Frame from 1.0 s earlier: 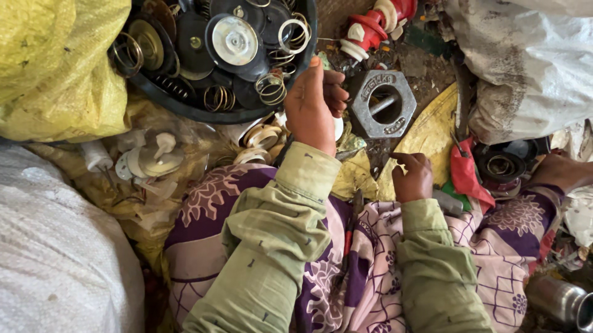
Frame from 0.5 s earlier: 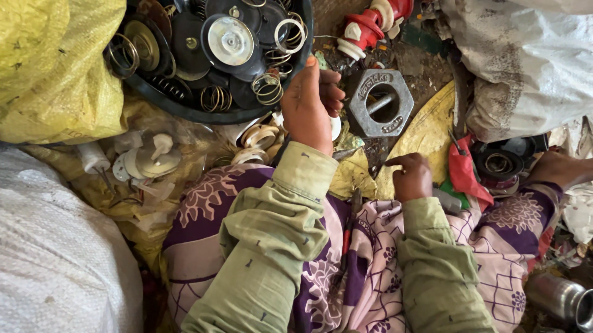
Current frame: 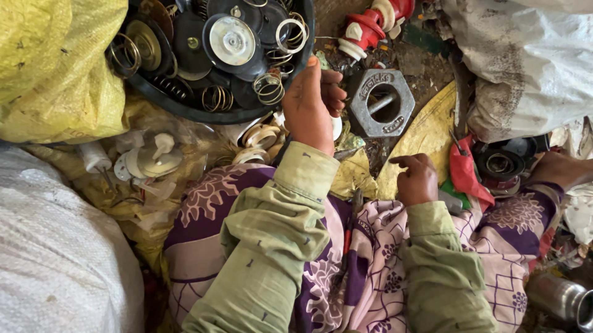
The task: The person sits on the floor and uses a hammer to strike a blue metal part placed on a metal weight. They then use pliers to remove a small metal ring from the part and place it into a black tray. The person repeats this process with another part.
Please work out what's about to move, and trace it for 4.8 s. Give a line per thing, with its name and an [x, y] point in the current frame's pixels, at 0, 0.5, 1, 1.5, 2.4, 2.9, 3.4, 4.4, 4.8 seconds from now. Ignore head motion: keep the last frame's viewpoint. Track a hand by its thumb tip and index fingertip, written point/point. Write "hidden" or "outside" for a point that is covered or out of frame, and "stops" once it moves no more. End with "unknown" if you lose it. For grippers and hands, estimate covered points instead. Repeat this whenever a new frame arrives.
right hand: [406, 175]/[391, 161] [405, 163]/[406, 144] [424, 123]/[427, 99] [422, 111]/[419, 101] [415, 119]/[423, 115] [415, 133]/[421, 119] [404, 143]/[407, 138] [390, 151]/[392, 147] [387, 153]/[393, 150]

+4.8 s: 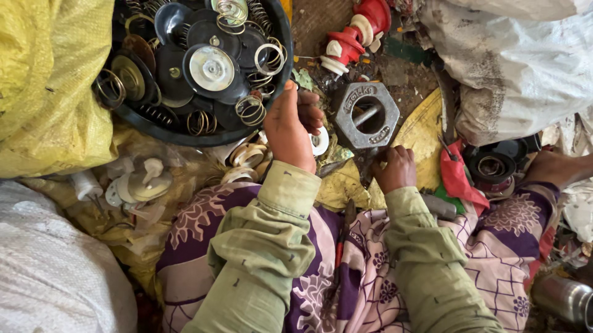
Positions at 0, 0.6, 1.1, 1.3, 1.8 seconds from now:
left hand: [287, 86]/[312, 101] [286, 85]/[310, 99] [267, 86]/[294, 99] [266, 84]/[294, 97] [274, 84]/[300, 97]
right hand: [377, 161]/[382, 158] [388, 145]/[391, 140] [343, 101]/[343, 95] [320, 94]/[320, 88] [319, 94]/[318, 92]

